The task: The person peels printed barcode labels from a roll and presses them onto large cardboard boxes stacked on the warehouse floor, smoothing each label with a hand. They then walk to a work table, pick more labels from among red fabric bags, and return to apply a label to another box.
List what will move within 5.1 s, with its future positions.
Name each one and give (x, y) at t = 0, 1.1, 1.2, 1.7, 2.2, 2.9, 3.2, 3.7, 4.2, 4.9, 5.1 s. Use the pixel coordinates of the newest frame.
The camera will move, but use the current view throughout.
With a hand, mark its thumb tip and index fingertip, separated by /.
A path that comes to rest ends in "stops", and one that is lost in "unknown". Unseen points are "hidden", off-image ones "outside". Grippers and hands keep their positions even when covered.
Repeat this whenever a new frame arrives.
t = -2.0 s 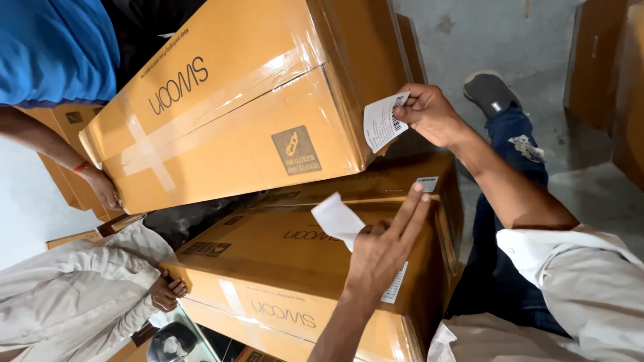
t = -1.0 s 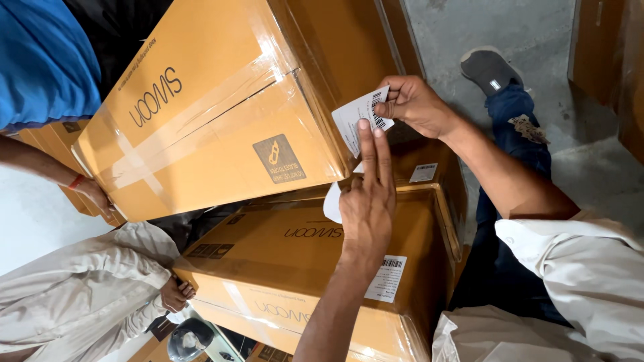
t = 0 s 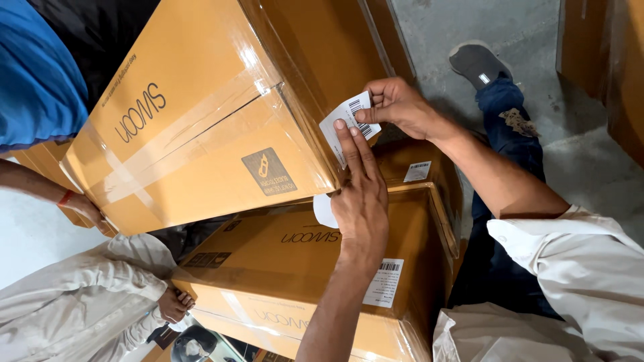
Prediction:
white barcode label: (348, 126) (335, 130) (335, 130) (335, 130) (335, 130) (335, 130) (335, 130) (335, 130) hidden hidden hidden
white label backing paper: (324, 210) (345, 206) (346, 223) (365, 268) (410, 264) (430, 269) (396, 309) (415, 328) (435, 348) (419, 319) (429, 323)
left hand: (366, 180)/(352, 129) (384, 198)/(373, 144) (383, 220)/(370, 172) (405, 278)/(382, 233) (375, 257)/(373, 244) (422, 273)/(412, 247) (399, 291)/(400, 263) (387, 349)/(401, 300) (412, 317)/(420, 309) (408, 306)/(418, 299) (410, 304)/(414, 292)
right hand: (361, 115)/(357, 110) (380, 125)/(371, 78) (377, 137)/(354, 90) (345, 199)/(320, 145) (394, 236)/(376, 193) (413, 246)/(415, 259) (394, 322)/(372, 298) outside/(343, 334) (411, 315)/(402, 270) outside (566, 176)/(599, 112)

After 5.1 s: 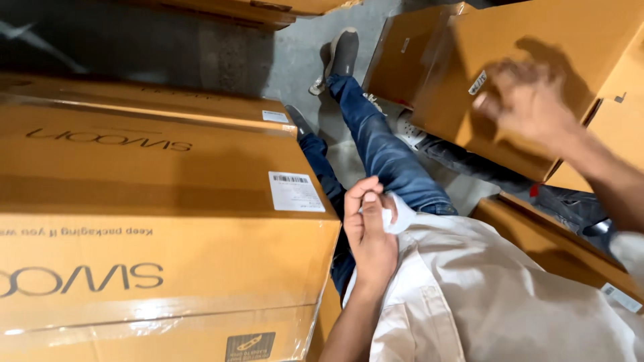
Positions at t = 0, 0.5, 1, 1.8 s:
white label backing paper: (397, 214) (417, 198) (478, 179) outside
left hand: (373, 199)/(378, 186) (404, 188)/(402, 163) (525, 181)/(459, 164) outside
right hand: (478, 105)/(494, 71) (415, 199)/(397, 189) (448, 175)/(407, 157) outside

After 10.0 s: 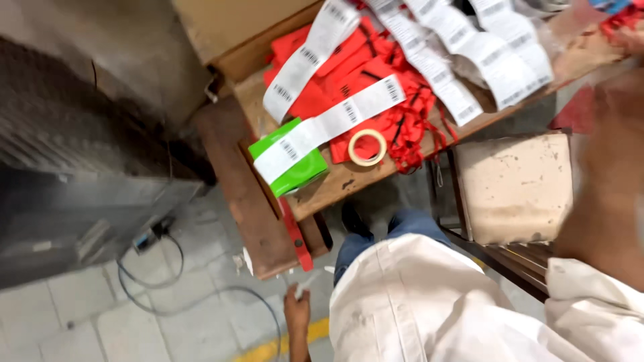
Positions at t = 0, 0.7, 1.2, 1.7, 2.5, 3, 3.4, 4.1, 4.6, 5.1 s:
white label backing paper: (299, 293) (314, 274) (312, 282) hidden hidden hidden hidden hidden hidden hidden
strip of barcode labels: (328, 126) (328, 126) (327, 120) (328, 66) outside outside outside outside outside outside
left hand: (306, 288)/(296, 282) (316, 273)/(304, 268) (309, 276)/(296, 268) (311, 240)/(300, 227) outside outside outside outside outside outside

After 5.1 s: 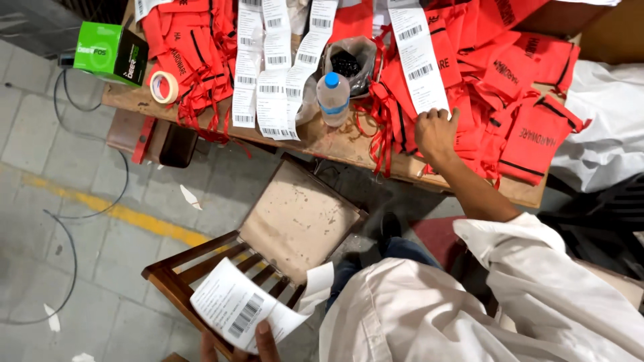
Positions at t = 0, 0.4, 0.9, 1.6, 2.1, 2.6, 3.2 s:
strip of barcode labels: (247, 305) (264, 284) (267, 293) (289, 275) (392, 197) (473, 307) outside
long strip of barcode labels: (419, 60) (419, 60) (417, 59) (460, 30) (417, 210) (423, 327) outside
left hand: (257, 345)/(211, 342) (278, 305)/(225, 311) (279, 310)/(228, 317) (299, 293)/(258, 288) (379, 202)/(405, 199) (463, 342)/(459, 331) outside
right hand: (424, 123)/(427, 118) (433, 113)/(435, 110) (440, 122)/(439, 115) (481, 62)/(491, 75) (434, 279)/(425, 263) outside outside

